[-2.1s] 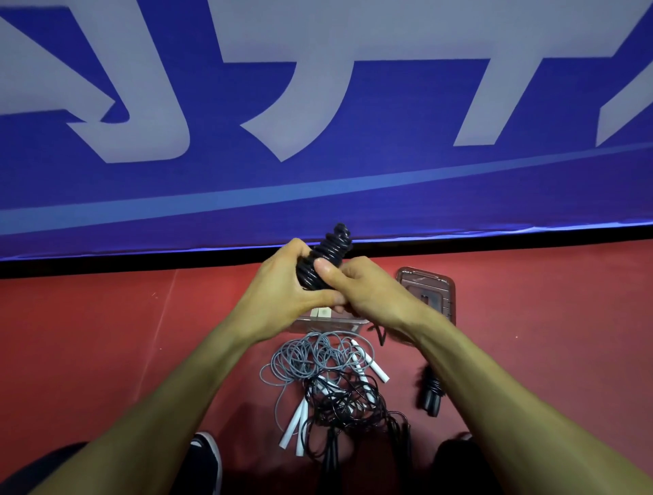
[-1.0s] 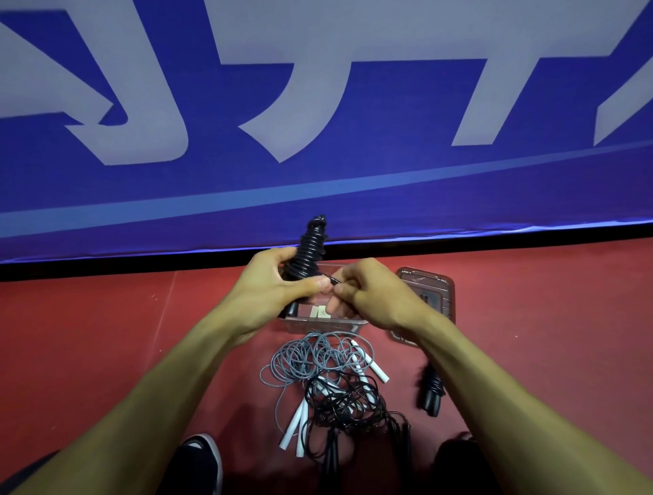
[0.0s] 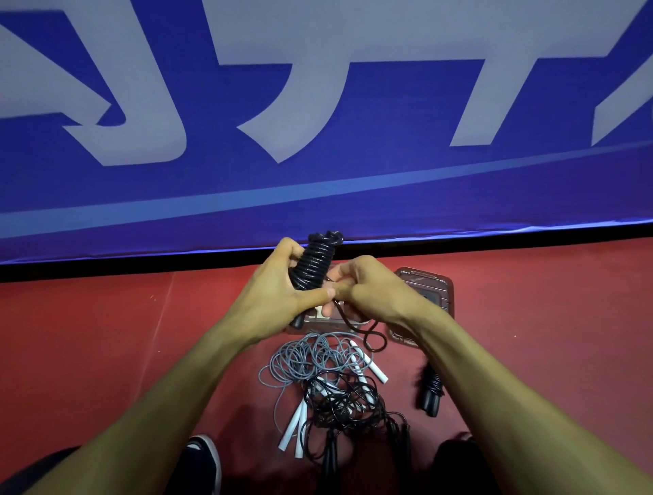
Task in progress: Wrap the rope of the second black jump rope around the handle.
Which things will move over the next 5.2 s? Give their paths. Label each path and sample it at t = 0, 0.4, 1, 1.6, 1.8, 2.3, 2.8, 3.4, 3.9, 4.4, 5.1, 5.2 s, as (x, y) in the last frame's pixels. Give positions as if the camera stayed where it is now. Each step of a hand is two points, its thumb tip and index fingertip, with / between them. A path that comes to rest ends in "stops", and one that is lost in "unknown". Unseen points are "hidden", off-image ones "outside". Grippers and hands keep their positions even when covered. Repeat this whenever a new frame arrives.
black jump rope with slim handles: (312, 269) (310, 265) (329, 271) (304, 264) (308, 263) (308, 260) (322, 269) (301, 257) (306, 258) (324, 260) (405, 324) (414, 335)
left hand: (335, 289)/(312, 266) (328, 285)/(318, 265) (334, 283)/(336, 266) (336, 291)/(307, 264) (340, 275)/(323, 265) (332, 274)/(311, 261) (330, 275)/(337, 267) (327, 258)/(313, 245) (325, 272)/(307, 262) (332, 259)/(338, 249) (426, 325)/(420, 324) (442, 339)/(433, 341)
right hand: (330, 294)/(325, 301) (325, 293)/(330, 302) (334, 297)/(321, 298) (328, 302)/(347, 293) (327, 286)/(339, 283) (316, 300)/(317, 289) (334, 287)/(327, 278) (319, 287)/(319, 273) (325, 283)/(321, 278) (327, 270)/(332, 275) (412, 329)/(428, 325) (424, 338)/(440, 334)

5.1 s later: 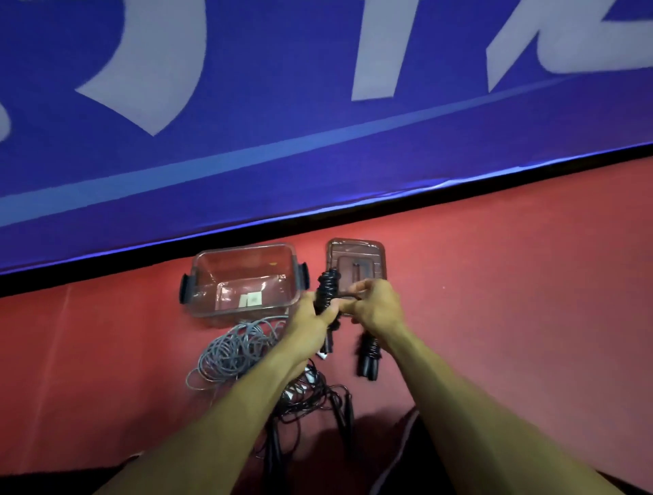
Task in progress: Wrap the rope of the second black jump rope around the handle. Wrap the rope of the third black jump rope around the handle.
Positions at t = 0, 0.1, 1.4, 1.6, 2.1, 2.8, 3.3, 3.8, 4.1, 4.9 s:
black jump rope with slim handles: (328, 299) (340, 309) (347, 333) (342, 330) stops
black jump rope with thick handles: (280, 421) (280, 421) (280, 421) (280, 421) (280, 421) (280, 421) (280, 421) (280, 421) (280, 421) (285, 463)
left hand: (341, 298)/(338, 298) (360, 309)/(354, 312) (349, 326)/(340, 319) (346, 325)/(336, 317) (328, 329)/(326, 326) (306, 385)/(315, 383) (336, 415)/(338, 406) (309, 418)/(316, 419) (264, 448)/(273, 447) (273, 453)/(269, 442)
right hand: (329, 304)/(346, 297) (346, 310)/(362, 304) (364, 335)/(365, 331) (360, 336)/(365, 327) (339, 336)/(341, 330) (319, 383)/(311, 380) (353, 411)/(358, 404) (325, 425)/(328, 427) (292, 444)/(297, 450) (272, 447)/(275, 451)

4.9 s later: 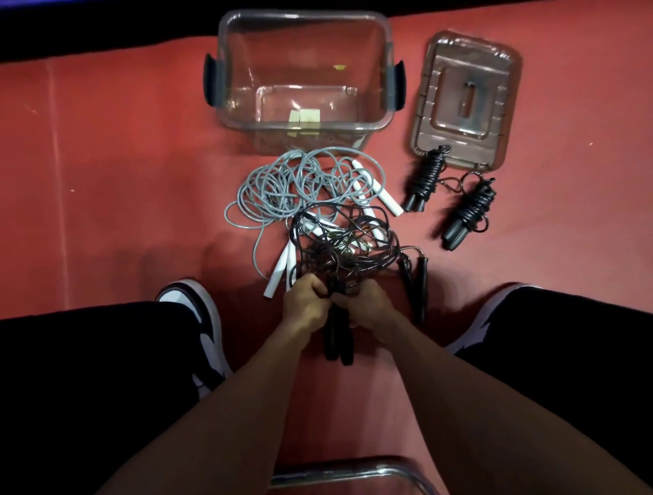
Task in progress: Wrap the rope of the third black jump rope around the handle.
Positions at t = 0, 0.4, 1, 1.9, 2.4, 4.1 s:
black jump rope with thick handles: (338, 311) (349, 241) (318, 45) (265, 116) (317, 100) (317, 79)
left hand: (329, 304)/(326, 294) (355, 259)/(335, 219) unknown
right hand: (328, 298)/(333, 303) (362, 245)/(368, 246) unknown

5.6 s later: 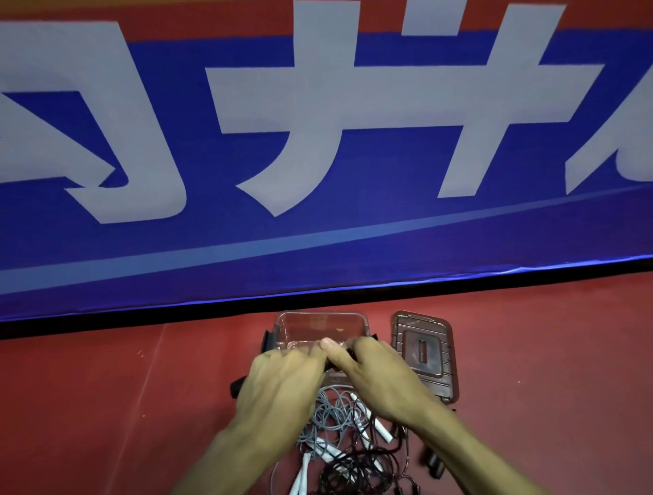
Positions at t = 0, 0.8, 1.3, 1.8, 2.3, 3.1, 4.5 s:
black jump rope with thick handles: (318, 362) (309, 373) (331, 362) (322, 346) (316, 365) (319, 365) (314, 343)
left hand: (330, 361)/(330, 346) (334, 376)/(326, 373) (324, 369)/(320, 356) (321, 353)/(314, 351) (335, 377)/(310, 367) (343, 381)/(317, 370) (330, 368)/(313, 364)
right hand: (320, 336)/(341, 375) (322, 338)/(319, 341) (334, 346)/(342, 358) (313, 322)/(325, 378) (319, 325)/(339, 373) (316, 331)/(328, 365) (320, 329)/(350, 370)

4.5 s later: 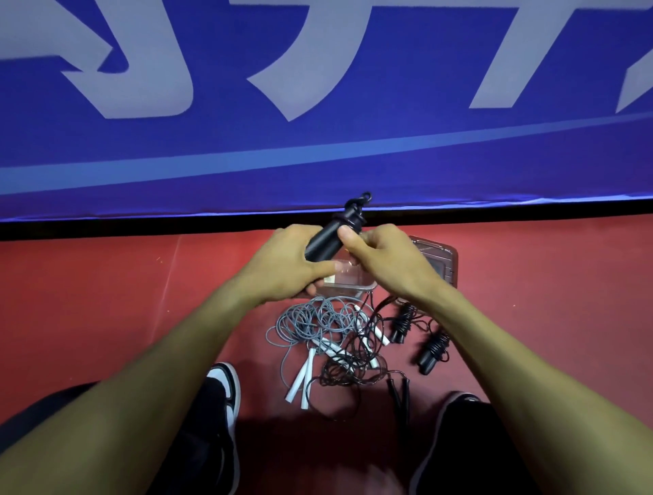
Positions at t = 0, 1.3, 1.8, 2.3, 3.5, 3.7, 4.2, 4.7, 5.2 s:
black jump rope with thick handles: (330, 239) (338, 230) (342, 236) (332, 241) (342, 230) (347, 227) (340, 228) (351, 223) (352, 220)
left hand: (343, 263)/(327, 258) (348, 232)/(341, 256) (347, 242)/(341, 248) (345, 266)/(344, 254) (346, 254)/(329, 241) (357, 249)/(352, 254) (348, 256)/(323, 242) (355, 248)/(345, 239) (345, 221)/(347, 226)
right hand: (336, 224)/(362, 265) (343, 216)/(358, 256) (343, 210)/(364, 258) (328, 234)/(352, 270) (331, 228)/(363, 268) (337, 219)/(363, 258) (336, 224)/(364, 264) (338, 215)/(369, 253) (357, 205)/(352, 255)

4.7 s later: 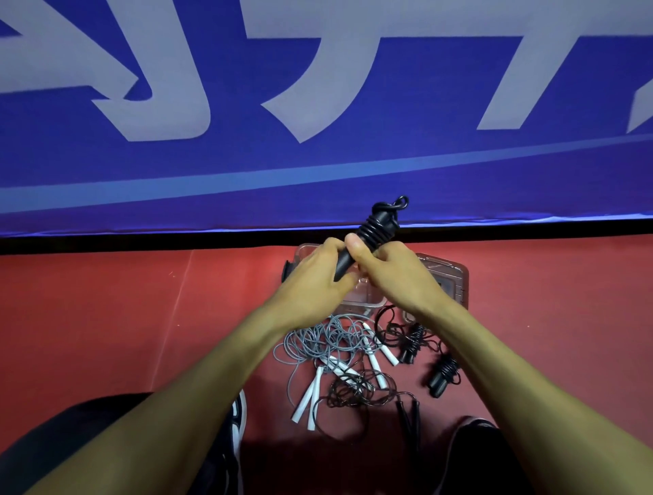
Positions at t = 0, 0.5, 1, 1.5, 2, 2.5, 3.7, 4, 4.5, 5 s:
black jump rope with thick handles: (359, 243) (360, 241) (357, 250) (346, 236) (351, 238) (344, 245) (354, 237) (362, 241) (362, 244) (370, 240)
left hand: (363, 267)/(354, 258) (353, 242)/(356, 246) (363, 280)/(347, 262) (348, 271)/(348, 258) (344, 237)/(359, 224) (365, 272)/(353, 262) (368, 267)/(355, 259) (366, 276)/(330, 255) (355, 271)/(340, 264) (359, 258)/(370, 266)
right hand: (347, 235)/(377, 274) (366, 225)/(360, 275) (344, 239)/(355, 284) (337, 251)/(358, 271) (361, 250)/(375, 281) (347, 238)/(370, 283) (362, 249)/(371, 281) (345, 242)/(356, 279) (347, 244)/(367, 287) (355, 230)/(372, 276)

